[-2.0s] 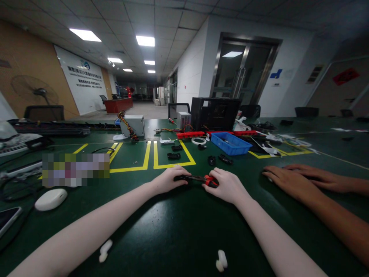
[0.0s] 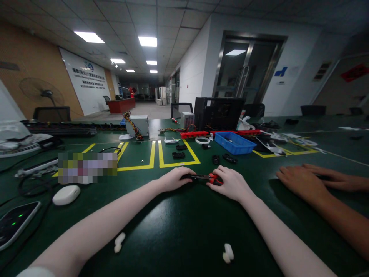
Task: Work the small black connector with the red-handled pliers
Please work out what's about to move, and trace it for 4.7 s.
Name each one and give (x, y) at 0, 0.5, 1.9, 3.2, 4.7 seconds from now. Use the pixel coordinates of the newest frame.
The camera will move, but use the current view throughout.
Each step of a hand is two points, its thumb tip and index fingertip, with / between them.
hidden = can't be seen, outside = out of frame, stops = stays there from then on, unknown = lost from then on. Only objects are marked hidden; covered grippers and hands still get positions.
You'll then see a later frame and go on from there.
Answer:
left hand: (191, 180)/(197, 176) (187, 177)/(196, 177) (193, 188)/(192, 181) (194, 191)/(190, 182) (194, 188)/(195, 180)

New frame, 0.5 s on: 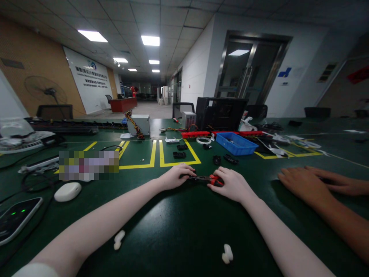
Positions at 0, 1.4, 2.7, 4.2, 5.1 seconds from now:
left hand: (188, 176)/(197, 176) (194, 187)/(193, 181) (194, 190)/(191, 181) (195, 187)/(195, 180) (194, 189)/(194, 182)

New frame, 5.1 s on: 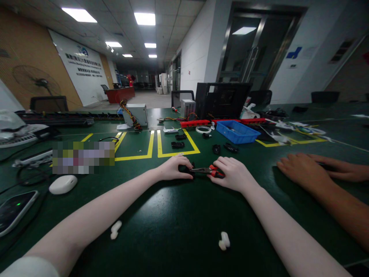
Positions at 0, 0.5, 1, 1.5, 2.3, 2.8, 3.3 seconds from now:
left hand: (193, 179)/(193, 172) (192, 180)/(192, 172) (192, 179)/(192, 172) (192, 179)/(192, 172) (192, 179)/(192, 173) (194, 180)/(194, 172) (194, 171)/(194, 172)

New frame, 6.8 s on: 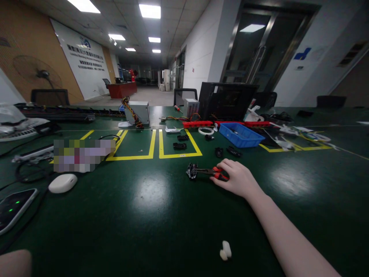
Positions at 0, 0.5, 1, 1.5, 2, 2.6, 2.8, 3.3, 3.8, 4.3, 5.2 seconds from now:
right hand: (213, 177)/(218, 171) (214, 176)/(219, 170) (214, 176)/(219, 169) (214, 177)/(218, 170) (211, 179)/(215, 172) (209, 181)/(213, 175) (209, 181)/(213, 175) (210, 179)/(213, 171) (209, 181)/(214, 178) (209, 181)/(216, 179) (209, 180)/(213, 174)

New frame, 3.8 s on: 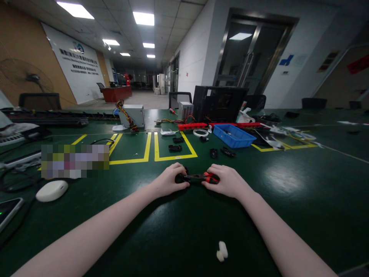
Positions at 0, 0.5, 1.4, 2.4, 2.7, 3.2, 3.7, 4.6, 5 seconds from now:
left hand: (189, 185)/(186, 179) (189, 185)/(189, 168) stops

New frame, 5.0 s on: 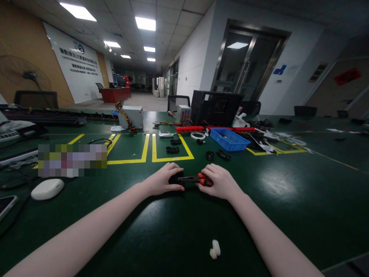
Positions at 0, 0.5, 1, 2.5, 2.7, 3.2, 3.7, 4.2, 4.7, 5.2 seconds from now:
red-handled pliers: (199, 179) (199, 178) (199, 178) (199, 176) (200, 175) stops
left hand: (183, 189)/(187, 169) (183, 188)/(187, 169) (184, 189)/(187, 173) (183, 183)/(185, 171) (183, 182)/(185, 169) (184, 183)/(184, 172) (182, 181)/(186, 179) (181, 181)/(185, 177) (181, 182)/(184, 176) (180, 178)/(187, 170)

